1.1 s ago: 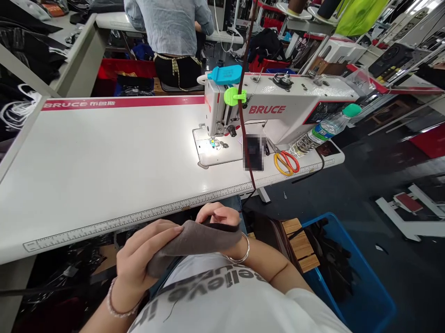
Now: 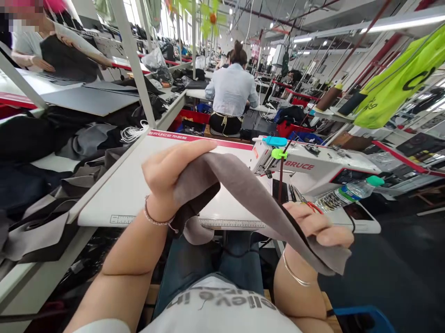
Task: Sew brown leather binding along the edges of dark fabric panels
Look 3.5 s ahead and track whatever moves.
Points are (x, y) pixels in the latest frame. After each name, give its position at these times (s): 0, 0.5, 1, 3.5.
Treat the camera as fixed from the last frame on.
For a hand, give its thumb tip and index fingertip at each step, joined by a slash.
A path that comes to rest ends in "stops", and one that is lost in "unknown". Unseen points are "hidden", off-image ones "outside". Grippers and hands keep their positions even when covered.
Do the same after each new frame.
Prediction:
dark fabric panel with grey backing: (233, 178) (226, 190) (251, 172) (224, 177)
left hand: (206, 156)/(215, 144) (184, 171)/(190, 159) (207, 213)/(212, 209) (229, 203)/(229, 192)

